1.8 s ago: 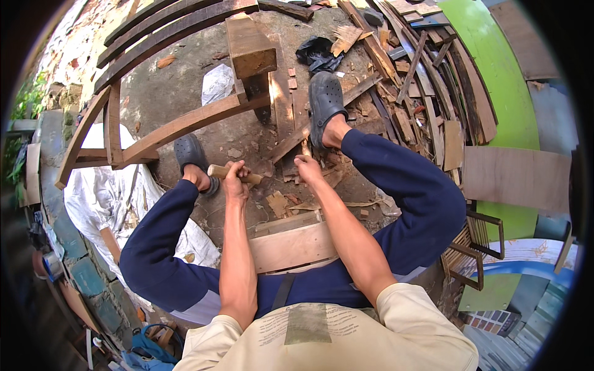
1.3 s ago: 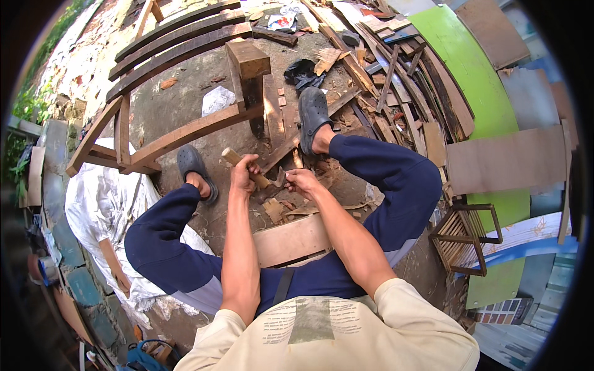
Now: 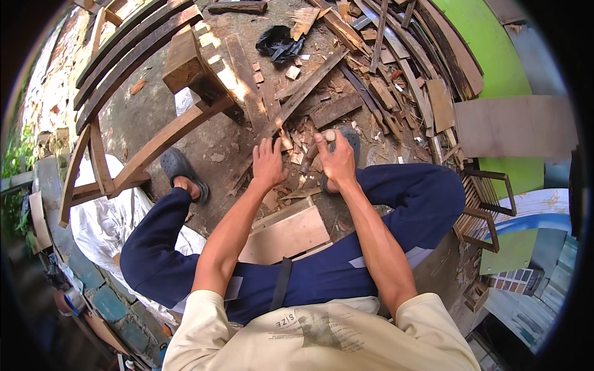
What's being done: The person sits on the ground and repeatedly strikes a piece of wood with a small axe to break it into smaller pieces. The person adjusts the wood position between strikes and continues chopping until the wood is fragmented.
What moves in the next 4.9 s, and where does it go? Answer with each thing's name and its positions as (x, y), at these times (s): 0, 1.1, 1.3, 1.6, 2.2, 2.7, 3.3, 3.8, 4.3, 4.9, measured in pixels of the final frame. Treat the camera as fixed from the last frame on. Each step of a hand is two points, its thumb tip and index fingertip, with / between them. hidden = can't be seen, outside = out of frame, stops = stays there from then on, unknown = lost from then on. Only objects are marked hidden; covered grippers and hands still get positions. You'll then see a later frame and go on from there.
claw hammer with wooden handle: (316, 149) (321, 122) (312, 113) (307, 108) (310, 117) (311, 108) (318, 112) (289, 120) (319, 124) (321, 111)
long dark weathered wooden plank: (286, 113) (279, 133) (283, 131) (282, 140) (283, 139) (283, 140) (286, 139) (278, 145) stops
left hand: (283, 165)/(277, 138) (254, 181)/(240, 170) (261, 174)/(247, 157) (262, 175)/(251, 158) (260, 175)/(251, 158) (261, 174)/(253, 157) (260, 171)/(251, 152) (259, 173)/(249, 154) (256, 176)/(242, 154) (257, 184)/(245, 156)
right hand: (314, 136)/(324, 135) (349, 76)/(338, 94) (329, 64)/(322, 83) (326, 59)/(320, 77) (334, 71)/(325, 88) (339, 65)/(331, 80) (339, 79)/(335, 90) (283, 107)/(286, 118) (336, 90)/(335, 99) (341, 77)/(337, 85)

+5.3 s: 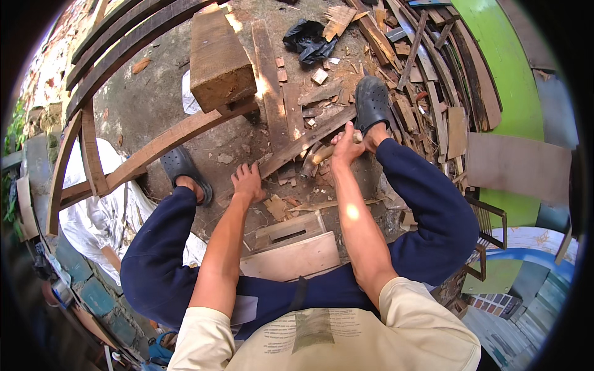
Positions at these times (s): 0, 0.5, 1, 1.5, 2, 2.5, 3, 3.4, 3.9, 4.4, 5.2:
claw hammer with wooden handle: (327, 152) (341, 128) (334, 113) (351, 122) (353, 130) (344, 135) (344, 125) (348, 120) (360, 120) (336, 181) (328, 198)
long dark weathered wooden plank: (290, 152) (291, 153) (294, 150) (295, 150) (291, 152) (290, 153) (289, 153) (291, 153) (291, 156) (295, 145) (305, 142)
left hand: (263, 194)/(253, 163) (264, 196)/(255, 164) (264, 195)/(255, 163) (266, 195)/(257, 162) (267, 195)/(258, 163) (267, 196)/(257, 164) (260, 187)/(256, 163) (259, 178)/(258, 162) (259, 181)/(259, 168) (282, 172)/(270, 155) (307, 171)/(311, 173)
right hand: (348, 121)/(345, 132) (376, 107)/(371, 114) (349, 109)/(355, 105) (351, 135)/(359, 130) (345, 144)/(353, 136) (337, 149)/(340, 152) (341, 137)/(343, 141) (348, 131)/(350, 129) (369, 132)/(364, 133) (336, 193)/(338, 193) (325, 214)/(329, 215)

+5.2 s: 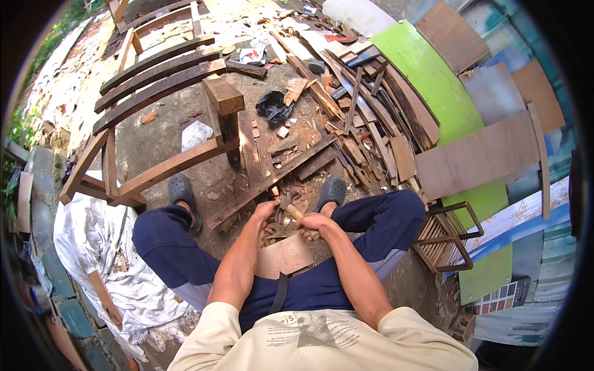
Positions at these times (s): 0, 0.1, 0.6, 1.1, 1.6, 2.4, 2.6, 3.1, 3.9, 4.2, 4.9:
claw hammer with wooden handle: (296, 213) (296, 217) (317, 207) (317, 205) (320, 202) (310, 162) (314, 166) (311, 167) (313, 160) (309, 168) (326, 165)
long dark weathered wooden plank: (274, 178) (274, 178) (279, 176) (267, 187) (262, 191) (265, 194) stops
left hand: (279, 201)/(282, 205) (279, 204)/(282, 209) (262, 204)/(256, 188) (235, 216)/(235, 205) (231, 226)/(226, 213) (246, 223)/(233, 211) (247, 223)/(234, 210) (247, 224)/(233, 212) stops
right hand: (296, 227)/(299, 228) (295, 229)/(298, 231) (307, 215)/(309, 219) (309, 211)/(309, 213) (313, 208)/(314, 211) (304, 170)/(307, 175) (309, 173)/(309, 178) (305, 165)/(305, 165) (307, 166)/(308, 169) (302, 174)/(304, 176) (330, 172)/(329, 173)

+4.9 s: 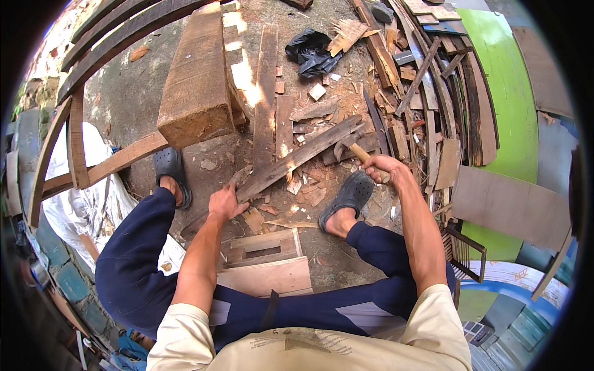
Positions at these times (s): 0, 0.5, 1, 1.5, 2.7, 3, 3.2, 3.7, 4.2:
claw hammer with wooden handle: (361, 154) (348, 146) (347, 155) (351, 146) (365, 217) (382, 206) (385, 180) (359, 171) (340, 178)
left hand: (246, 205)/(232, 185) (246, 202)/(232, 184) (246, 202)/(233, 183) (244, 201)/(231, 182) (323, 199)/(326, 188) (332, 213)/(328, 207) (306, 196)/(304, 182) (316, 167)/(316, 143) (326, 166)/(319, 166)
right hand: (364, 165)/(362, 165) (337, 155)/(339, 159) (338, 169)/(341, 171) (346, 158)/(351, 158) (369, 238)/(369, 236) (376, 225)/(376, 226) (376, 192)/(376, 198) (350, 187)/(350, 188) (334, 196)/(343, 194)

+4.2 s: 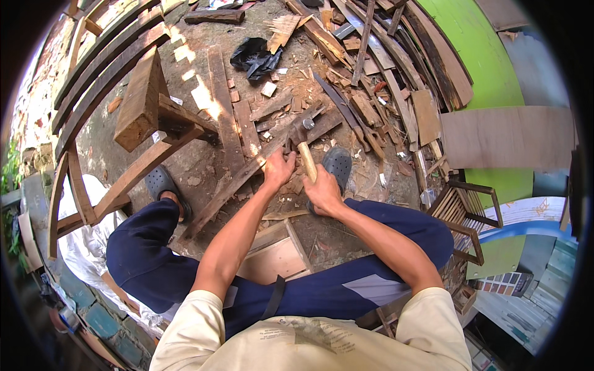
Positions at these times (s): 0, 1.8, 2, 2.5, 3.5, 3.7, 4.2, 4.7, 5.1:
claw hammer with wooden handle: (307, 159) (327, 128) (329, 129) (334, 129) (333, 114) (331, 113) (326, 106) (319, 100) (315, 95)
left hand: (294, 153)/(289, 155) (264, 175)/(259, 156) stops
right hand: (305, 176)/(316, 173) (315, 131)/(313, 137) (316, 131)/(314, 133) (341, 119)/(327, 122) (330, 99)/(330, 109) (326, 101)/(326, 111) (321, 92)/(322, 102) (312, 81)/(313, 93) (303, 77)/(303, 84)

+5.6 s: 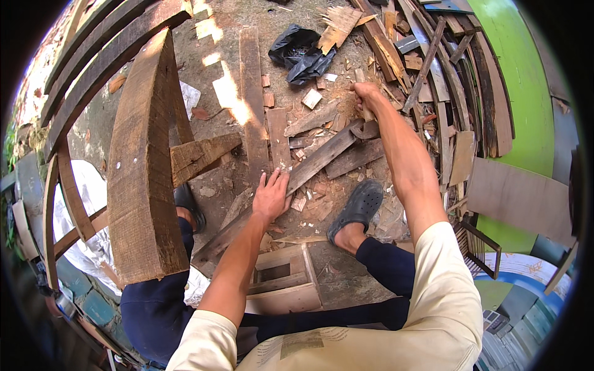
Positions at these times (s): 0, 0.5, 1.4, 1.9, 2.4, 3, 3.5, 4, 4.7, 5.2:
claw hammer with wooden handle: (366, 109) (371, 145) (364, 149) (365, 148) (360, 154) (308, 182) (296, 202) (279, 225) (311, 209) (369, 182)
left hand: (288, 196)/(285, 174) (287, 195)/(284, 172) (300, 191)/(289, 164) (375, 159)/(368, 142) (369, 163)/(364, 148) (320, 184)/(315, 158) (304, 206)/(303, 205) (290, 226)/(290, 224) (325, 208)/(315, 205) (319, 185)/(300, 161)
right hand: (350, 88)/(353, 92) (392, 108)/(382, 123) (396, 121)/(380, 135) (442, 94)/(417, 85) (418, 99)/(402, 92) (274, 157)/(283, 130) (321, 186)/(320, 185) (313, 191)/(311, 188) (335, 197)/(325, 186) (400, 158)/(389, 167)

